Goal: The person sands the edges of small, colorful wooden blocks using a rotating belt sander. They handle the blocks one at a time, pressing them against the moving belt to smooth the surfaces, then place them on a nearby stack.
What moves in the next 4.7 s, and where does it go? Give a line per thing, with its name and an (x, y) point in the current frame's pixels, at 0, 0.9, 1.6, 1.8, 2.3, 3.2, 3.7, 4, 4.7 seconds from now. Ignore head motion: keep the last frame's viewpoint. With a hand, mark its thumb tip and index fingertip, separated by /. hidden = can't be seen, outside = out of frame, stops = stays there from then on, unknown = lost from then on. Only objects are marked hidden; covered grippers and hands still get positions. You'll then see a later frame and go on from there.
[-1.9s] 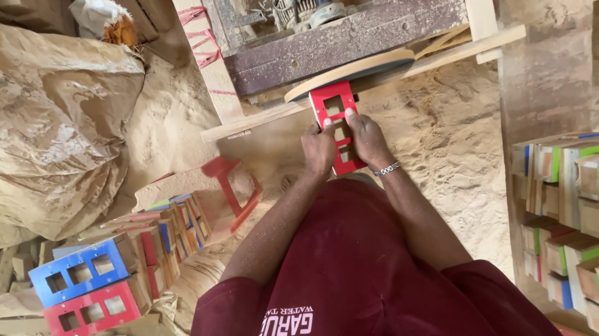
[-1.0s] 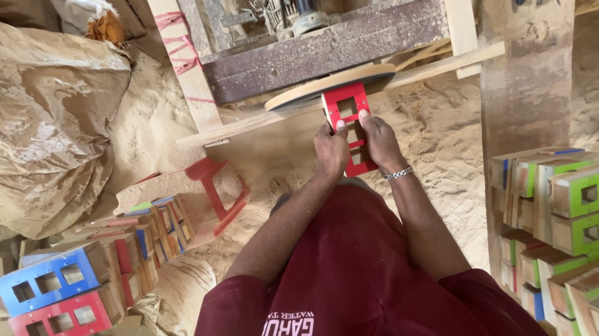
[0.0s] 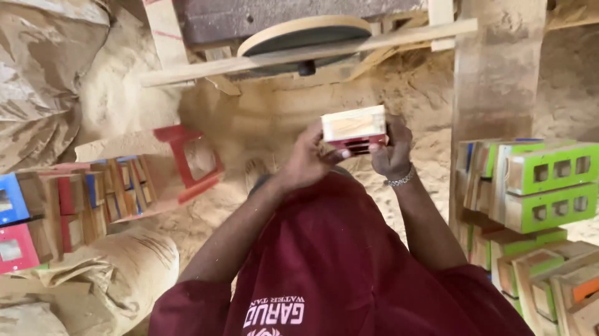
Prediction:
red-faced wooden block with three square holes: (354, 129) (250, 94) (296, 80) (310, 79) (348, 70) (404, 69) (374, 162) (362, 180) (370, 182)
left hand: (349, 158)/(348, 130) (236, 105)/(231, 96) (283, 93)/(277, 84) (298, 91)/(296, 84) (337, 84)/(332, 77) (382, 84)/(382, 75) (336, 174)/(304, 129) (331, 196)/(321, 153) (348, 204)/(343, 161)
right hand: (372, 148)/(374, 125) (292, 85)/(282, 106) (340, 75)/(328, 92) (358, 71)/(341, 90) (396, 59)/(377, 81) (461, 64)/(435, 71) (377, 186)/(401, 153) (364, 202)/(386, 165) (373, 203)/(392, 168)

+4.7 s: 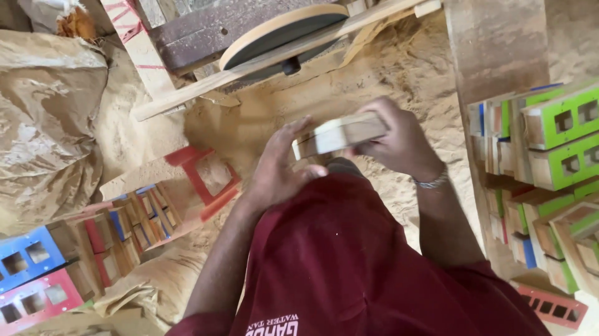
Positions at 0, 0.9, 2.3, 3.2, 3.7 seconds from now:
red-faced wooden block with three square holes: (339, 135) (253, 88) (317, 57) (239, 44) (225, 52)
left hand: (322, 163)/(308, 120) (241, 84)/(251, 88) (307, 56)/(294, 60) (220, 57)/(230, 59) (214, 57)/(225, 61)
right hand: (345, 156)/(358, 115) (258, 75)/(257, 94) (324, 44)/(326, 60) (274, 34)/(263, 38) (263, 38)/(259, 43)

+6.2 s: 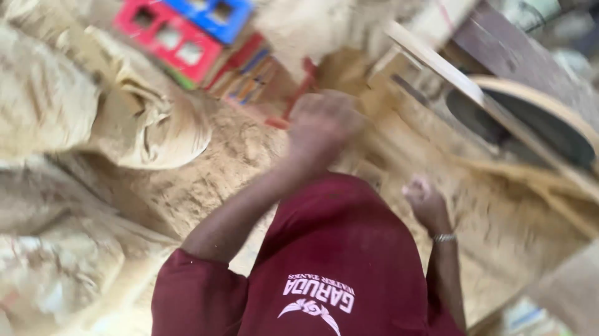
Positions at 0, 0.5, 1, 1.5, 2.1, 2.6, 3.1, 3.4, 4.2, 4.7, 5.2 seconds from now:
red-faced wooden block with three square holes: (168, 35) (174, 27) (338, 76) (449, 143) (473, 81) (485, 95) (533, 128) (568, 149) outside (566, 226) (500, 171)
left hand: (358, 142)/(361, 123) (218, 65)/(201, 57) (367, 135)/(352, 123) (414, 125)/(418, 115) (433, 83)/(434, 85) (446, 99)/(448, 98) (489, 128)/(488, 130) (517, 146)/(512, 151) (536, 203)/(542, 190) (469, 210)/(509, 198) (452, 163)/(454, 151)
right hand: (405, 189)/(413, 176) (407, 147)/(413, 137) (359, 156)/(376, 108) (460, 175)/(464, 155) (514, 107)/(480, 113) (530, 121)/(493, 128) (588, 155)/(548, 152) outside/(583, 171) outside (557, 251)/(584, 233) (530, 200)/(516, 182)

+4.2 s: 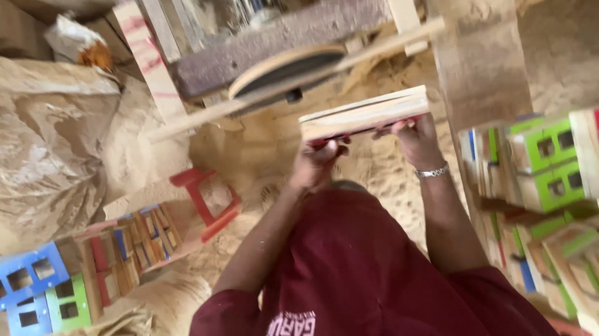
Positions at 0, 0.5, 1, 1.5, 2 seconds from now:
red-faced wooden block with three square holes: (365, 117) (326, 170) (292, 155) (242, 122) (271, 109)
left hand: (336, 142)/(334, 128) (296, 209)/(292, 186) (269, 180)/(267, 167) (214, 140)/(233, 138) (244, 125)/(259, 125)
right hand: (397, 118)/(393, 99) (349, 183)/(355, 148) (328, 148)/(320, 138) (277, 108)/(270, 126) (311, 92)/(305, 112)

